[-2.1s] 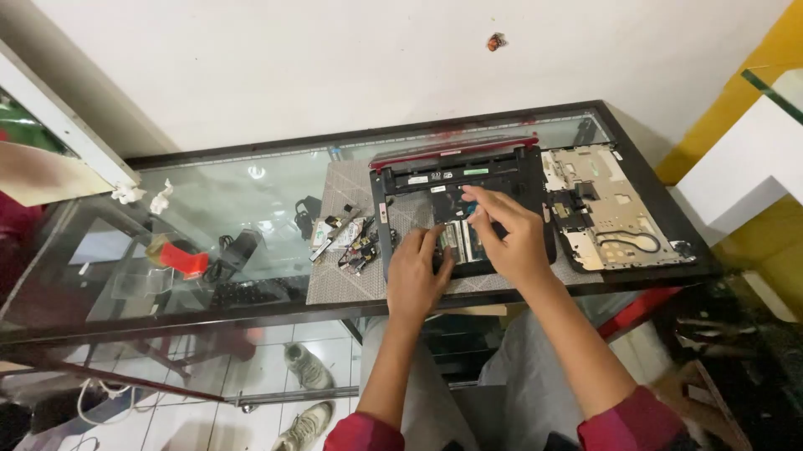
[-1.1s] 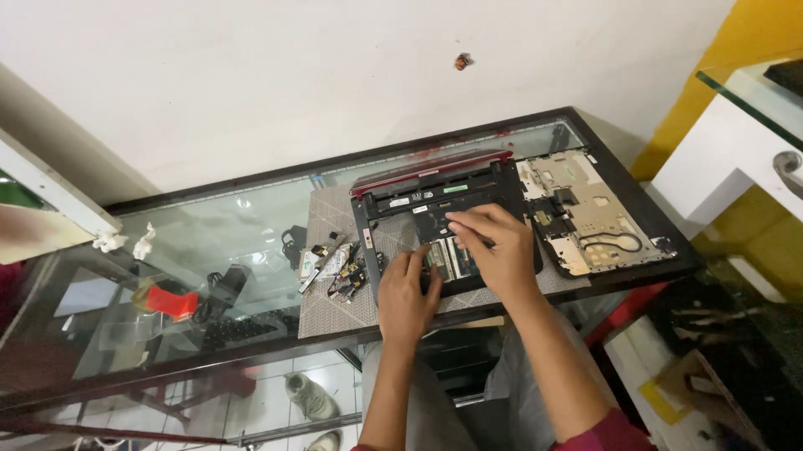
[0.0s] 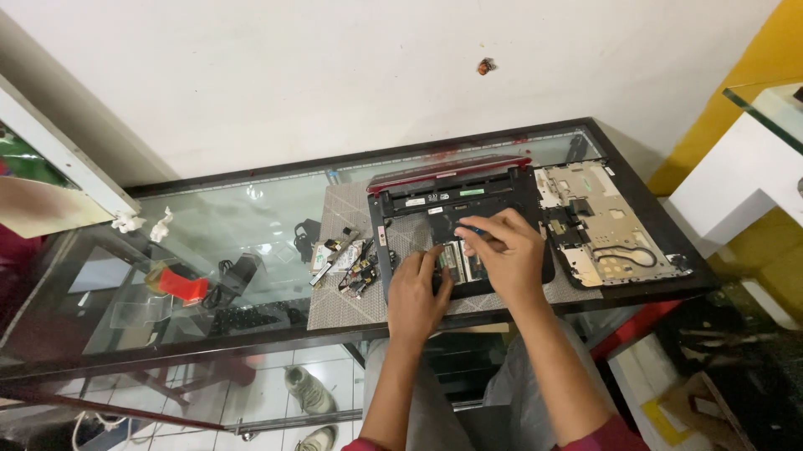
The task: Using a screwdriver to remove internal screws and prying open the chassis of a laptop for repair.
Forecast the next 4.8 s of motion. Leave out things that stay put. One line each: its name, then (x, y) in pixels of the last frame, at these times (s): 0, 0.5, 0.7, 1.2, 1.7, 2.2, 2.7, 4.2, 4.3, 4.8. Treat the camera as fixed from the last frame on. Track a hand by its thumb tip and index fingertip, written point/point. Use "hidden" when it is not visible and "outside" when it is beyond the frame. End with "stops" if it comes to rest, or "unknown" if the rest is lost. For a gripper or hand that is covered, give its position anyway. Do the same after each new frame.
small blue-handled screwdriver: (462, 231) (457, 218) (467, 218) (463, 221) (460, 229) (461, 233) (467, 231) (458, 256) (458, 261) (461, 265)
left hand: (445, 271)/(443, 250) (459, 227)/(456, 192) (460, 232)/(467, 203) (465, 231)/(463, 201) (475, 248)/(468, 207) (469, 243)/(457, 210) (470, 243)/(459, 215) (437, 238)/(442, 223) (435, 245)/(440, 229) (436, 260)/(439, 245)
right hand: (464, 230)/(464, 219) (463, 224)/(462, 209) (466, 222)/(474, 210) (471, 226)/(465, 210) (466, 232)/(462, 224) (470, 235)/(464, 226) (466, 239)/(467, 220) (462, 261)/(458, 249) (459, 263)/(456, 249) (461, 269)/(457, 255)

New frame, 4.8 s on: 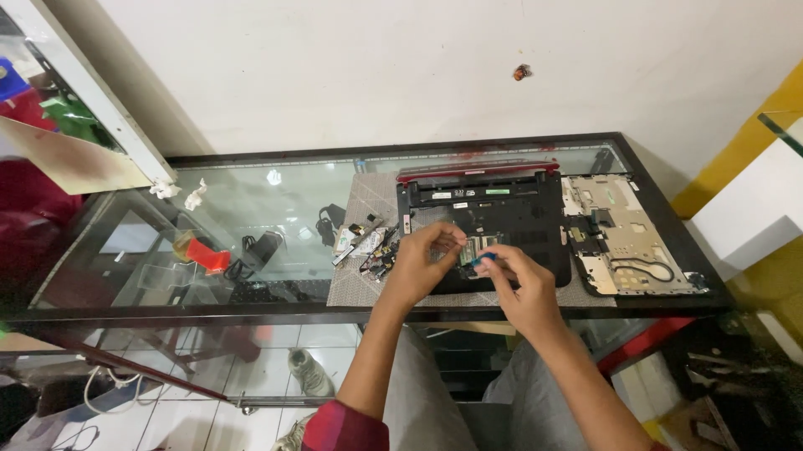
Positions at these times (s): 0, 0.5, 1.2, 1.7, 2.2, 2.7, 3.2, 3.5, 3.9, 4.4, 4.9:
small blue-handled screwdriver: (484, 258) (481, 261) (469, 271) (463, 273) (462, 275) (462, 277) (466, 274) stops
left hand: (460, 251)/(465, 237) (463, 251)/(467, 238) (470, 280)/(470, 264) (467, 281)/(462, 267) (461, 280)/(456, 264) (465, 277)/(464, 271) (471, 278)/(471, 265) (464, 279)/(463, 261) (473, 277)/(465, 262) (468, 276)/(459, 253) (466, 276)/(463, 262)
right hand: (484, 262)/(481, 248) (479, 265)/(477, 251) (455, 274)/(474, 269) (466, 282)/(458, 262) (461, 280)/(464, 268) (460, 285)/(464, 271) (464, 280)/(468, 267) (465, 281)/(469, 261) (468, 278)/(466, 264) (472, 277)/(472, 250) (470, 279)/(477, 275)

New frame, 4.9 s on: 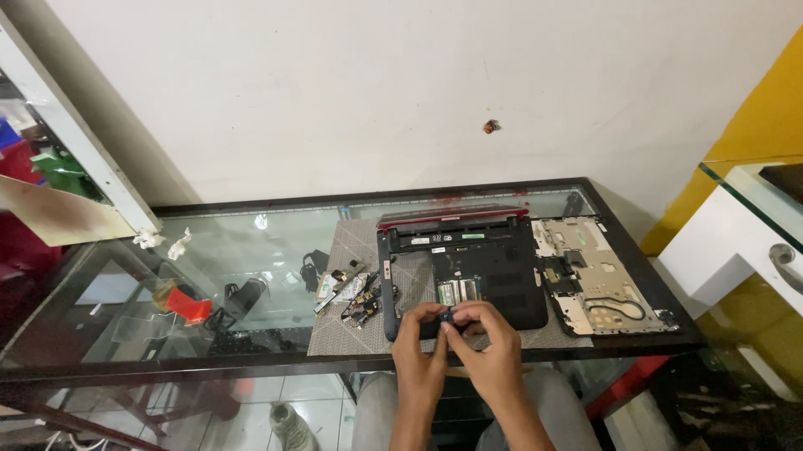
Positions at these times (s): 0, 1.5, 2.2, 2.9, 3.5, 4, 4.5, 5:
small blue-handled screwdriver: (445, 316) (448, 321) (447, 319) (449, 319) (450, 301) (422, 302) (428, 311) (425, 325)
left hand: (442, 322)/(440, 307) (446, 325)/(439, 307) (445, 323)/(440, 306) (378, 312)/(377, 293) (390, 278)/(376, 257) stops
right hand: (447, 325)/(453, 321) (443, 330)/(452, 316) (445, 329)/(450, 307) (439, 324)/(461, 323) (452, 305)/(449, 296) (426, 303)/(425, 294) (436, 308)/(435, 301) (430, 330)/(425, 321)

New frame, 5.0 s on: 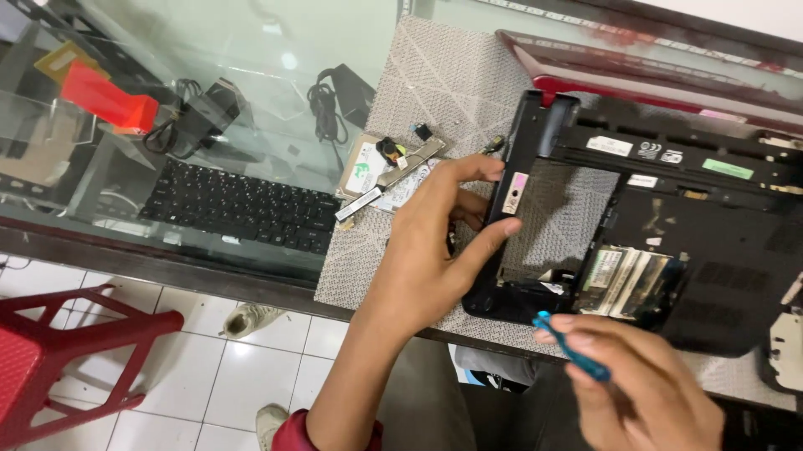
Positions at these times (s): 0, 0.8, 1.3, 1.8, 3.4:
small blue-handled screwdriver: (562, 342) (531, 345) (548, 361) (559, 384) (530, 362)
left hand: (515, 221)/(498, 171) (531, 373)/(520, 338) (533, 374)/(535, 355) (559, 387)/(554, 366) (540, 368)/(557, 354)
right hand: (570, 357)/(565, 335) (500, 347)/(540, 357) (532, 411)/(568, 342) (555, 398)/(563, 373) unknown

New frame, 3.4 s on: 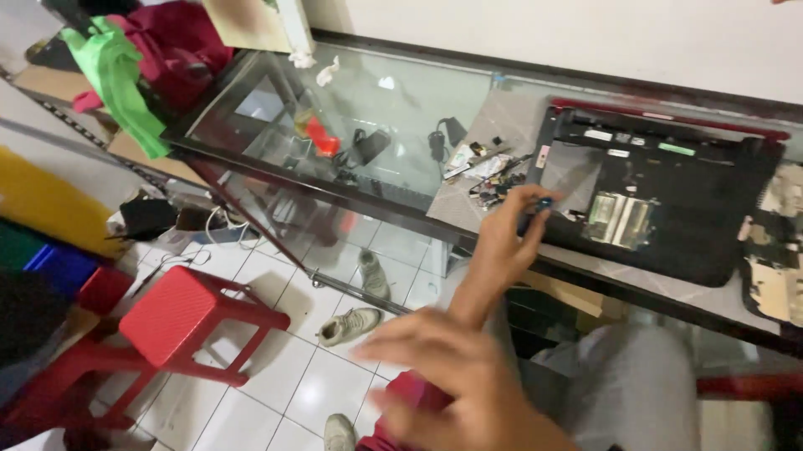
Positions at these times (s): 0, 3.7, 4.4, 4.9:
red and black screwdriver: hidden (593, 222) (638, 221) (606, 210)
right hand: (370, 397)/(356, 357) (599, 240)/(596, 216) (622, 232)/(630, 210) (601, 224)/(599, 208)

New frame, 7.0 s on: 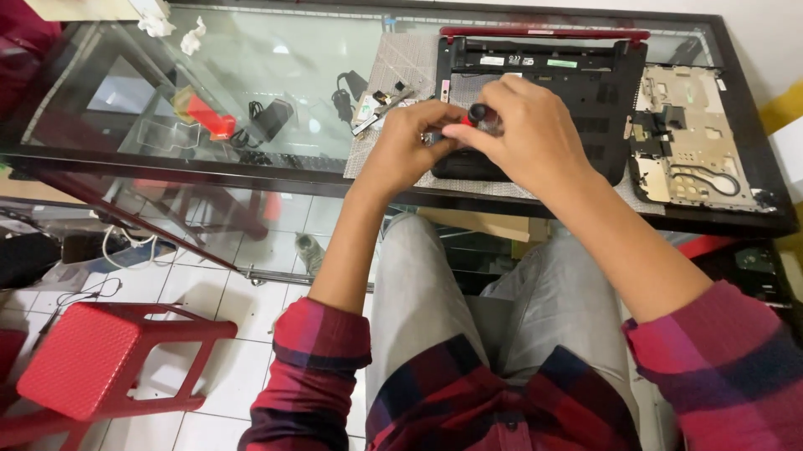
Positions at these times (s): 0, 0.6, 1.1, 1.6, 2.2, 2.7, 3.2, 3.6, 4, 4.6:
red and black screwdriver: (474, 119) (471, 113) (459, 111) (480, 112) (473, 104) (473, 101) (471, 108) (487, 126) (478, 127) (472, 121)
left hand: (463, 142)/(469, 125) (458, 136)/(465, 120) (458, 132)/(459, 96) (468, 133)/(470, 119) (467, 127)/(467, 101) (470, 128)/(468, 107) (456, 119)/(464, 107) (456, 123)/(459, 110) (460, 130)/(463, 114) (468, 125)/(472, 115)
right hand: (448, 132)/(485, 116) (460, 122)/(456, 96) (463, 116)/(446, 76) (464, 116)/(483, 95) (469, 120)/(471, 83) (469, 110)/(459, 81) (458, 120)/(465, 77) (481, 148)/(509, 124) (463, 138)/(478, 127) (450, 130)/(486, 115)

